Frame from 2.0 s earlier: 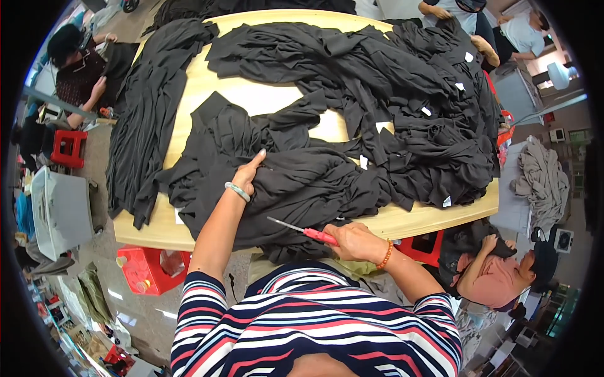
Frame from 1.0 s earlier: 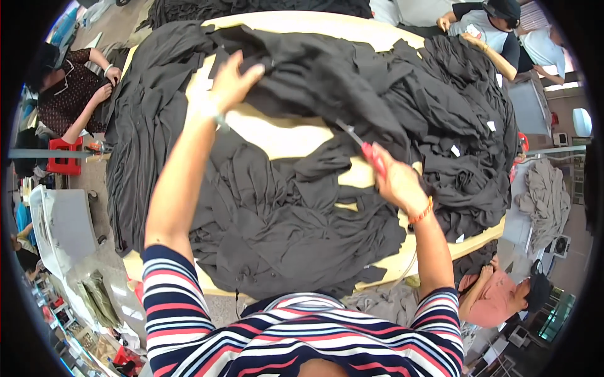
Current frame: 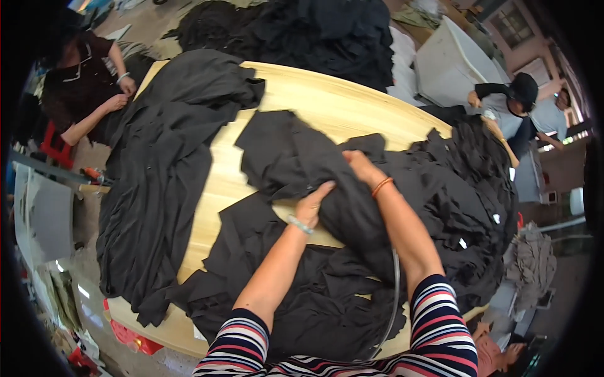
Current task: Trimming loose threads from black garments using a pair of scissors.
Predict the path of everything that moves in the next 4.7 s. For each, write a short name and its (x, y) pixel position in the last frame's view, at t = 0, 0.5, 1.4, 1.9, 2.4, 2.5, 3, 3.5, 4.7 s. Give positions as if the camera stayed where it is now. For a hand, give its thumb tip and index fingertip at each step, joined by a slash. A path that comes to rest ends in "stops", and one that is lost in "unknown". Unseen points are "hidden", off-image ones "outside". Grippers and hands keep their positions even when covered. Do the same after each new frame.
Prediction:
red-handled air blow gun: (417, 129) (429, 140) hidden (202, 164) (256, 201) (257, 218) (379, 288) (400, 293) (371, 341)
bundle of black garments: (316, 179) (366, 204) hidden (155, 209) (141, 204) (135, 198) (168, 266) stops
black garment: (316, 316) (316, 316) (316, 316) (316, 316) (316, 316) (316, 316) (314, 328) (339, 315) (346, 322)
left hand: (325, 186)/(322, 179) (382, 237)/(380, 205) unknown
right hand: (335, 159)/(332, 160) (411, 203)/(412, 170) unknown

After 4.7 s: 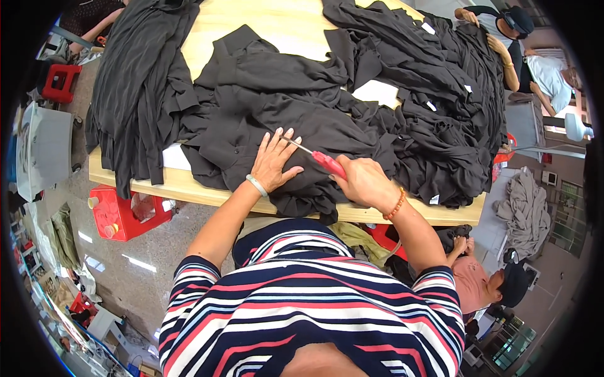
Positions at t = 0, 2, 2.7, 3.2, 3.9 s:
red-handled air blow gun: (324, 160) hidden (376, 168) (280, 202) (271, 220)
black garment: (302, 151) (309, 148) (286, 151) (275, 155) (274, 164)
black garment: (406, 141) (427, 150) (480, 69) hidden hidden
left hand: (299, 168)/(298, 138) (387, 232)/(398, 229) (245, 178)/(242, 163) (244, 177)/(240, 172) (237, 191)/(241, 195)
right hand: (337, 179)/(346, 171) (429, 197)/(426, 181) (377, 181)/(374, 166) (302, 209)/(291, 190) (297, 221)/(284, 208)

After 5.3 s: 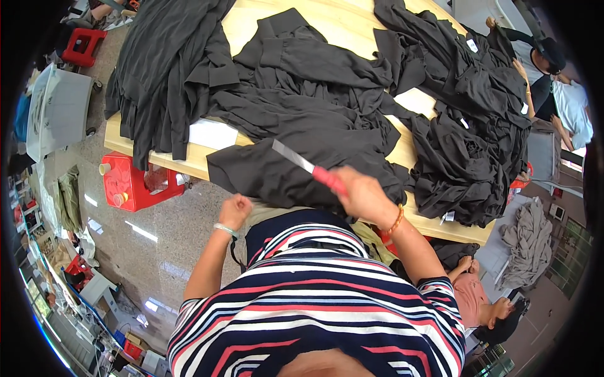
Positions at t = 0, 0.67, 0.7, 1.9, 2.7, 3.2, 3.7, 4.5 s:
red-handled air blow gun: (324, 176) (344, 181) (342, 184) (343, 213) (343, 210) (319, 200) (312, 187) (336, 118)
black garment: (302, 170) (293, 147) (293, 148) (302, 168) (293, 174) (295, 168) (293, 167) (300, 170)
left hand: (253, 206)/(248, 203) (243, 177)/(243, 173) (244, 182)/(244, 178) (243, 200)/(242, 193) (221, 185)/(216, 176) (287, 179)/(284, 160) (287, 179)/(284, 159) (266, 107)/(256, 94)
right hand: (339, 189)/(335, 175) (356, 187)/(350, 174) (356, 192)/(349, 178) (363, 219)/(353, 208) (360, 217)/(349, 206) (338, 207)/(329, 195) (327, 199)/(329, 186) (340, 132)/(338, 117)

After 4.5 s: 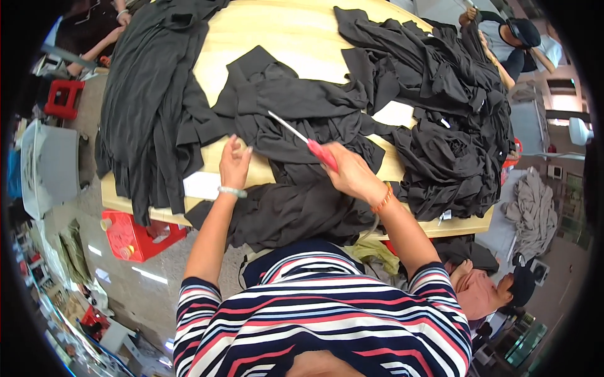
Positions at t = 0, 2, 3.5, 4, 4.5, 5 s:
red-handled air blow gun: (319, 152) (384, 147) (334, 185) (315, 208) (315, 214) (315, 209)
black garment: (293, 212) (293, 212) (293, 212) (284, 196) (281, 199) (284, 193)
left hand: (251, 149)/(239, 138) (233, 156)/(229, 149) (236, 198)/(228, 186) (269, 212)/(264, 194) (260, 221)/(250, 208) (279, 203)/(271, 184)
right hand: (326, 165)/(321, 151) (378, 161)/(379, 139) (345, 197)/(331, 178) (332, 221)/(324, 208) (334, 218)/(319, 204) (334, 219)/(325, 204)

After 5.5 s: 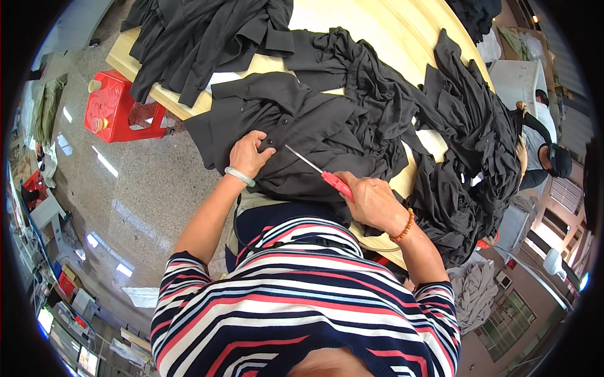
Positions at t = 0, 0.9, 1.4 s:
red-handled air blow gun: (332, 180) (359, 130) (389, 95)
black garment: (302, 146) (312, 164) (309, 158)
left hand: (270, 151)/(263, 137) (283, 142)/(284, 133) (306, 49)/(315, 33)
right hand: (345, 195)/(341, 176) (364, 150)/(369, 144) (385, 114)/(395, 109)

